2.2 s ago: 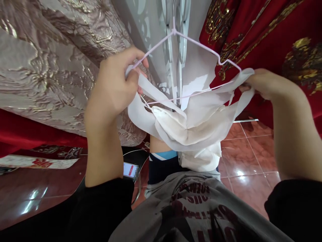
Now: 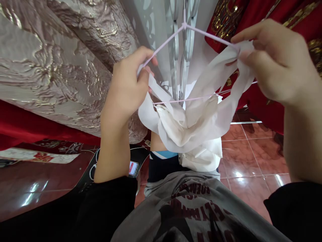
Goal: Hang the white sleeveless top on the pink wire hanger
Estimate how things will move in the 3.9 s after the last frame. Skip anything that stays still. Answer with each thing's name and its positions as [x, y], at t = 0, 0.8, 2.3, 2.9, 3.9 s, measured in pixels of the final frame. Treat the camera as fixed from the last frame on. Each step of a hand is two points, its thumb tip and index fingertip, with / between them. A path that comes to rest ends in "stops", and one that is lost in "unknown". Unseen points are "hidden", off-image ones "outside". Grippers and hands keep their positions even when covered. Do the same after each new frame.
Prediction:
white sleeveless top: [194, 124] [194, 125] [194, 138] [196, 127] [193, 127]
pink wire hanger: [186, 65] [189, 59] [181, 68] [185, 69] [185, 69]
left hand: [151, 77]/[158, 67] [146, 89]/[144, 78] [143, 105]/[146, 101] [156, 105]/[158, 108] [151, 105]/[154, 109]
right hand: [246, 57]/[231, 43] [190, 90]/[181, 83] [175, 106]/[171, 102] [220, 97]/[232, 81] [227, 84]/[230, 83]

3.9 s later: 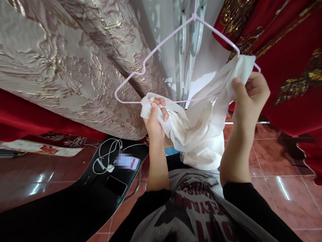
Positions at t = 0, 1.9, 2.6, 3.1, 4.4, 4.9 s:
white sleeveless top: [197, 124] [201, 126] [196, 130] [187, 128] [201, 122] [194, 122]
left hand: [155, 101]/[158, 105] [155, 99]/[157, 105] [160, 99]/[160, 101] [118, 94]/[118, 98] [151, 67]/[144, 73] [143, 66]/[145, 75]
right hand: [235, 81]/[238, 80] [312, 41]/[307, 45] [207, 90]/[208, 100] [211, 90]/[208, 92] [251, 62]/[248, 55] unknown

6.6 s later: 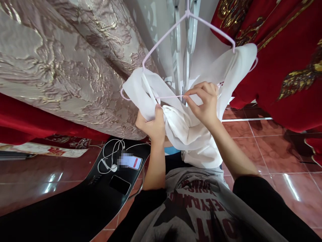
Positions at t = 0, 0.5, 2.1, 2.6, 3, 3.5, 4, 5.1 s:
white sleeveless top: [191, 128] [191, 124] [201, 126] [202, 124] [202, 127] [201, 129] [195, 131] [187, 126]
pink wire hanger: [189, 61] [192, 61] [181, 61] [184, 61] [184, 61] [184, 61] [184, 61] [192, 60]
left hand: [158, 105]/[152, 102] [94, 74]/[105, 62] [155, 97]/[160, 109] [152, 95]/[156, 109] [154, 94]/[160, 105] [157, 95]/[165, 104] [155, 106]/[155, 107] [138, 74]/[135, 49]
right hand: [184, 95]/[186, 96] [188, 95]/[189, 96] [221, 76]/[237, 88] [294, 27]/[277, 37] [261, 81]/[268, 86] [255, 93]/[257, 86] [205, 87]/[201, 91] [202, 90]/[198, 92]

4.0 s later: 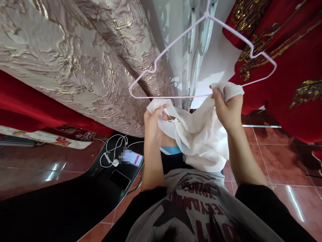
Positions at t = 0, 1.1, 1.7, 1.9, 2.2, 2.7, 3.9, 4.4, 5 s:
white sleeveless top: [200, 133] [193, 127] [199, 126] [203, 126] [205, 122] [196, 122] [196, 127] [198, 124] [204, 120]
pink wire hanger: [204, 62] [203, 63] [196, 59] [194, 60] [195, 60] [195, 61] [197, 62] [199, 63] [200, 61]
left hand: [162, 105]/[162, 106] [150, 72]/[150, 48] [149, 68]/[153, 72] [143, 65]/[148, 72] [147, 69]/[150, 72] [144, 67]/[149, 71] [165, 100]/[161, 98] [119, 76]/[118, 66] [138, 89]/[148, 100]
right hand: [213, 90]/[210, 94] [211, 92]/[206, 95] [238, 95]/[239, 96] [259, 82]/[263, 82] [276, 69]/[264, 68] [225, 111]/[228, 79] [195, 95]/[195, 98] [199, 95]/[199, 99] [253, 78]/[278, 69]

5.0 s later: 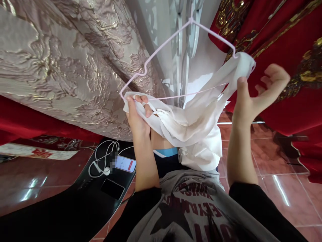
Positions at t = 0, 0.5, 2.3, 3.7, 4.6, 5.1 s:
white sleeveless top: [196, 121] [196, 121] [192, 126] [195, 126] [190, 125] [189, 128]
pink wire hanger: [189, 64] [189, 64] [189, 63] [188, 61] [190, 57] [188, 64]
left hand: [127, 93]/[139, 104] [128, 92]/[139, 103] [137, 71]/[129, 86] [135, 72]/[121, 86] [148, 76]/[137, 65] [161, 107]/[153, 106]
right hand: [237, 79]/[258, 71] [245, 65]/[240, 78] [248, 81]/[243, 78] [255, 45]/[254, 61] [188, 94]/[183, 86] [183, 99]/[180, 99]

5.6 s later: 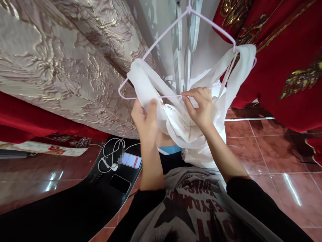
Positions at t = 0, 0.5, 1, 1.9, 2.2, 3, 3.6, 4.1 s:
white sleeveless top: [191, 126] [191, 125] [194, 132] [200, 124] [200, 123] [201, 122] [199, 124] [197, 127]
left hand: [155, 98]/[156, 98] [105, 96]/[104, 86] [156, 98]/[159, 102] [158, 98]/[161, 103] [159, 98]/[161, 102] [156, 99]/[160, 103] [154, 98]/[159, 101] [164, 99]/[167, 101]
right hand: [185, 96]/[181, 97] [185, 97]/[181, 96] [190, 102]/[184, 94] [255, 52]/[241, 61] [235, 68]/[242, 75] [280, 27]/[274, 37] [284, 74]/[276, 73] [210, 87]/[207, 86]

